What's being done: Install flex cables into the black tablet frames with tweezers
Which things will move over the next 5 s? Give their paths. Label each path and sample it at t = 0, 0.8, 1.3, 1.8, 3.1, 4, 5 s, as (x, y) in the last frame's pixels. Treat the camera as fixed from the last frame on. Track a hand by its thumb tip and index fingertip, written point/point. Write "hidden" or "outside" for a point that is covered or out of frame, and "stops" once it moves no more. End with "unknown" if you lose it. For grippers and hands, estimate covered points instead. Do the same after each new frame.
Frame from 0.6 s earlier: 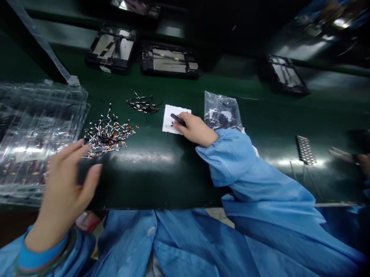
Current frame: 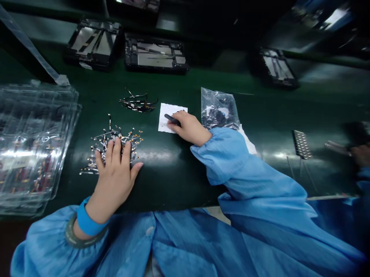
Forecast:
black tweezers: (173, 120) (148, 130) (148, 134) (141, 131) (139, 142) (138, 145) (139, 140)
left hand: (140, 163)/(128, 143) (149, 163)/(143, 143) (148, 162)/(143, 143) (143, 155)/(140, 141) (139, 154)/(137, 142) (144, 156)/(138, 143) (143, 156)/(138, 143)
right hand: (170, 125)/(169, 125) (145, 133)/(143, 132) (147, 134)/(144, 133) (143, 134)/(139, 133) (143, 141)/(140, 138) (145, 142)/(139, 138) (143, 140)/(136, 132)

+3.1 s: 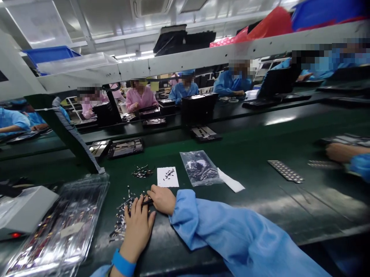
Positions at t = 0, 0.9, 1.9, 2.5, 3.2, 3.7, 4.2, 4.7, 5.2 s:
black tablet frame with screen: (203, 133) (203, 133) (203, 133) (203, 133) (203, 133) (179, 159) (145, 195) (170, 234) (175, 237)
black tweezers: (149, 200) (148, 203) (149, 199) hidden hidden hidden (192, 173) (230, 179) (231, 180)
left hand: (150, 212)/(148, 201) (153, 212)/(148, 201) (153, 212)/(148, 202) (138, 211)/(137, 199) (131, 203)/(131, 193) (128, 200)/(120, 186) (118, 212)/(121, 209) (137, 203)/(136, 201) (144, 207)/(141, 204)
right hand: (151, 198)/(149, 197) (153, 199)/(149, 198) (152, 198)/(147, 193) (149, 188)/(151, 182) unknown

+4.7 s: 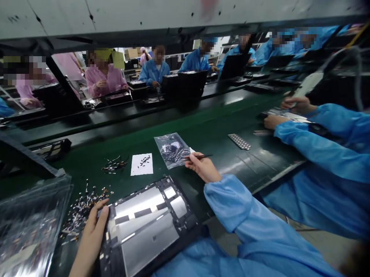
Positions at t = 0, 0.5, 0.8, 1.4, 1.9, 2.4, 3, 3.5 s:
black tweezers: (200, 157) (201, 158) (195, 160) (194, 159) (195, 160) (191, 162) (149, 184) (152, 182)
left hand: (107, 204)/(109, 200) (117, 205)/(116, 202) (132, 206)/(127, 197) (132, 206)/(127, 197) (131, 206)/(127, 197) (132, 205)/(128, 196) (148, 204)/(140, 211) (145, 207)/(138, 210)
right hand: (191, 155)/(190, 158) (188, 159)/(194, 159) (184, 162)/(187, 161) (185, 160)/(185, 160) (185, 160)/(187, 160) (179, 164)/(182, 164) (140, 185)/(146, 188) (144, 180)/(150, 183)

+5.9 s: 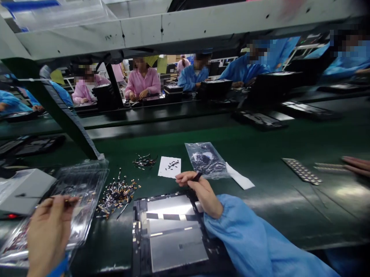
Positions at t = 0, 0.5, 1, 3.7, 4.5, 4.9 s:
black tweezers: (195, 178) (173, 212) (197, 186) (198, 191) (191, 196) (189, 202)
thin flex cable: (53, 201) (162, 185) (151, 186) hidden hidden hidden
left hand: (81, 189)/(75, 201) (163, 197)/(164, 199) (155, 194)/(158, 198) outside outside outside
right hand: (184, 180)/(181, 184) (167, 200)/(159, 195) (183, 188)/(181, 190) (187, 190)/(185, 186) (181, 196)/(179, 184) (178, 201)/(176, 193)

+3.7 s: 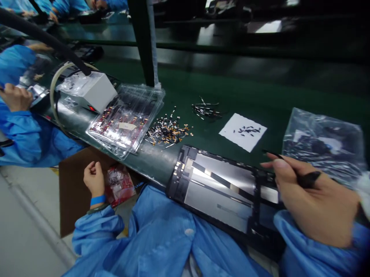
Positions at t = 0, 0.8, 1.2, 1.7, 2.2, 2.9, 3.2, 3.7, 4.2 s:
black tweezers: (296, 175) (274, 174) (265, 177) (262, 178) (259, 179) (254, 178) (234, 178) (230, 177) (244, 188)
left hand: (96, 163)/(94, 163) (95, 168)/(98, 164) (99, 168)/(98, 165) (100, 170)/(99, 166) (97, 166)/(99, 165) (134, 150)/(131, 147) (204, 152)/(212, 147) (219, 164)/(234, 163) (217, 162)/(234, 164)
right hand: (275, 165)/(267, 159) (254, 165)/(258, 151) (245, 168)/(243, 158) (244, 169)/(240, 161) (240, 169)/(242, 165) (244, 166)/(238, 162) (251, 170)/(237, 164) (246, 168)/(236, 165) (263, 182)/(247, 172)

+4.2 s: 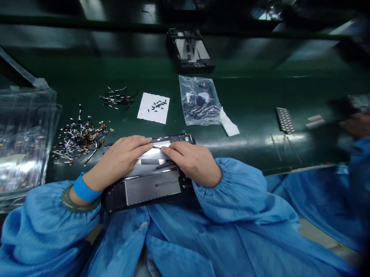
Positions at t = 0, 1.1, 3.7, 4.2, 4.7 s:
black tablet frame with screen: (150, 173) (150, 173) hidden (98, 130) (161, 172)
black foam pad: hidden hidden (160, 180) (160, 180) (242, 155)
right hand: (172, 151)/(164, 148) (175, 149)/(166, 145) (146, 146)/(151, 147) (198, 142)/(206, 136) (219, 144)/(193, 152)

